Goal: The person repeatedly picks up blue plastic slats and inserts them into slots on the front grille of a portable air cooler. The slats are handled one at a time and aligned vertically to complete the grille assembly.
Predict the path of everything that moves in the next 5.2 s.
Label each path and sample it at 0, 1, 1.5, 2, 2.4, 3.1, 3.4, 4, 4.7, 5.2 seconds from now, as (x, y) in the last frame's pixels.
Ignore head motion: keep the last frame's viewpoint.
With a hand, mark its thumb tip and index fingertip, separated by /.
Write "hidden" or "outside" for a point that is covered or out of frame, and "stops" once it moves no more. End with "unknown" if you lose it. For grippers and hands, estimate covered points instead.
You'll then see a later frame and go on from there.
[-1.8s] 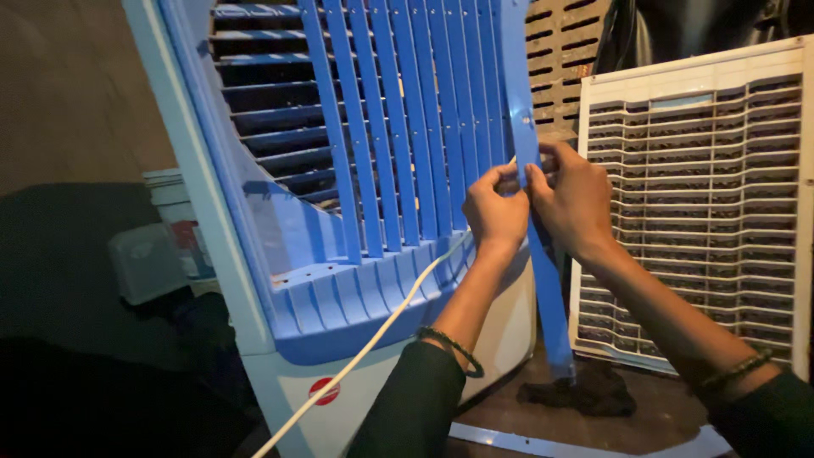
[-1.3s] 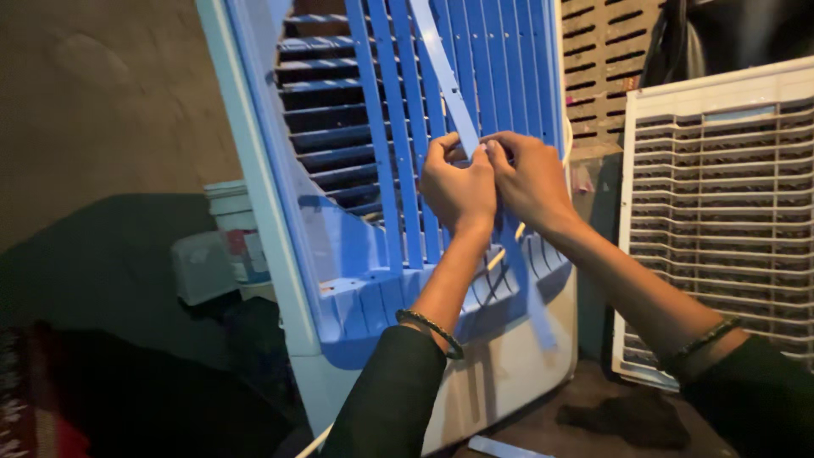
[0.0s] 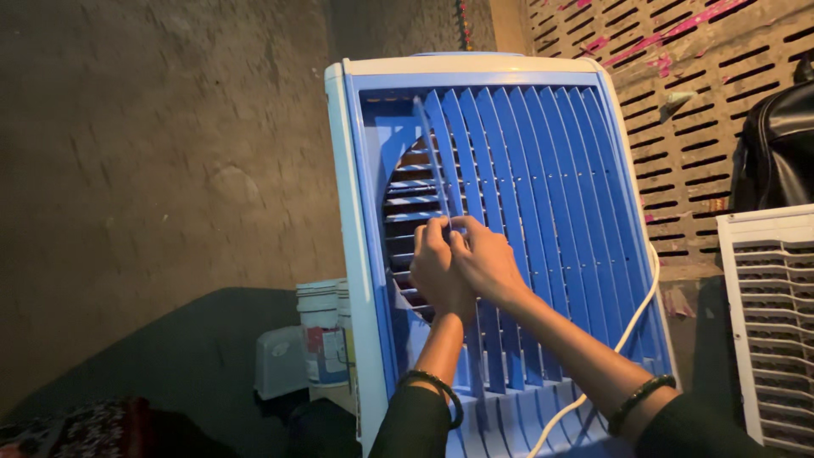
long blue plastic slat: (454, 232) (444, 244) (439, 240) (440, 241) (441, 238) (449, 238) (450, 234) (447, 235) (441, 236) (437, 239)
left hand: (462, 231)/(448, 224) (453, 233)/(441, 221) (452, 234)/(435, 219) (445, 233)/(434, 217) (444, 226)/(432, 218) (441, 283)/(436, 285) (438, 283)/(435, 286) (432, 288)/(432, 283) (435, 285)/(434, 290) (431, 276)/(428, 286)
right hand: (454, 234)/(453, 223) (445, 239)/(447, 223) (443, 243)/(442, 227) (452, 246)/(454, 230) (451, 352)/(463, 345) (449, 333)/(454, 335) (456, 336)/(456, 345) (454, 332)/(455, 336) (470, 321)/(505, 284) (464, 347)/(490, 298)

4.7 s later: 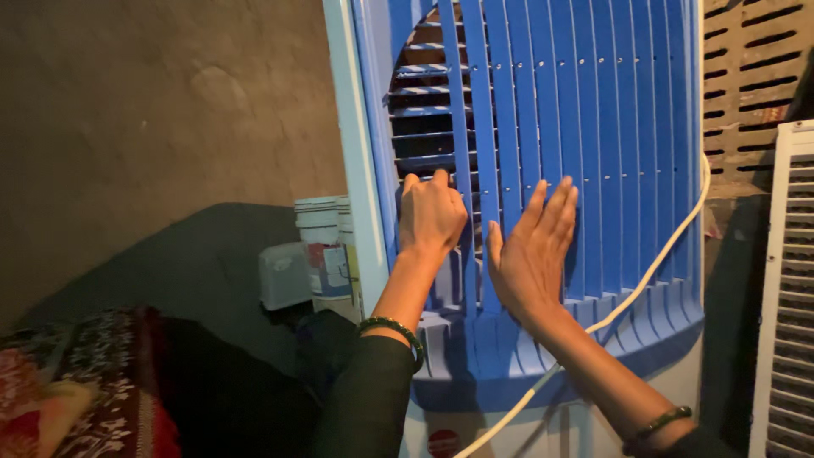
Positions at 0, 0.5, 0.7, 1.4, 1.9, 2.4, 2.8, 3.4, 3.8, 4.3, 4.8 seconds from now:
long blue plastic slat: (460, 130) (454, 133) (456, 134) (459, 131) (456, 116) (459, 109) (453, 109) (452, 114) (460, 124) (456, 123) (453, 127)
set of blue vertical louvers: (572, 127) (572, 129) (575, 128) (581, 126) (580, 112) (580, 112) (580, 112) (580, 112) (580, 112) (580, 112) (573, 124)
left hand: (449, 187)/(447, 193) (445, 177)/(441, 188) (444, 176)/(441, 182) (421, 127)/(424, 118) (428, 64)/(446, 73) (429, 44)/(441, 67) (462, 41)/(452, 54) (468, 88)/(454, 118) (475, 140)/(445, 176) (470, 137)/(452, 170) (462, 147)/(451, 178)
right hand: (486, 227)/(531, 187) (477, 255)/(512, 202) (490, 244)/(519, 194) (479, 214)/(497, 163) (456, 119)/(466, 121) (457, 117)/(474, 128) (466, 119)/(471, 123) (455, 148)/(462, 142) (476, 191)/(483, 192) (481, 189)/(484, 190) (474, 200)/(482, 171)

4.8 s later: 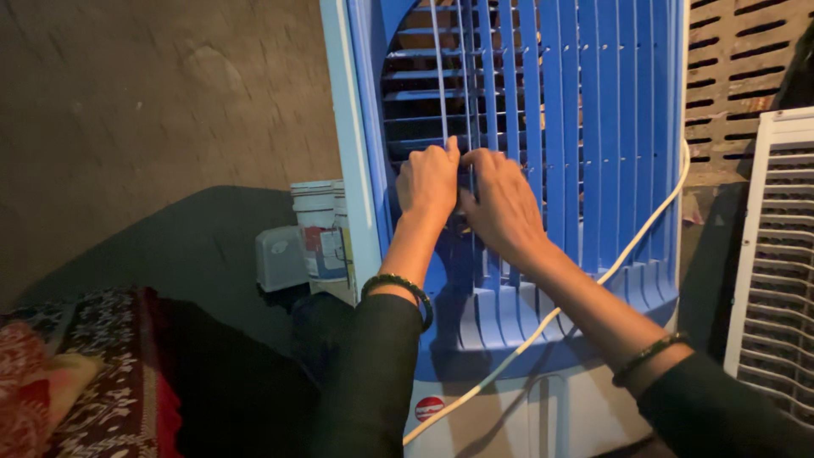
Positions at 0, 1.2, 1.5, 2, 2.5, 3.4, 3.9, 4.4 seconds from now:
set of blue vertical louvers: (562, 114) (564, 100) (556, 112) (558, 109) (559, 110) (564, 138) stops
left hand: (453, 137)/(442, 168) (546, 166)/(511, 108) (539, 175)/(529, 124) (527, 179)/(528, 127) (527, 183)/(528, 130) (588, 213)/(575, 162) (659, 252)/(653, 199) (709, 352)/(703, 299)
right hand: (464, 191)/(472, 161) (562, 191)/(608, 153) (600, 201)/(633, 170) (557, 212)/(609, 187) (571, 212)/(622, 185) (594, 234)/(637, 199) (659, 271)/(700, 234) (704, 362)/(728, 323)

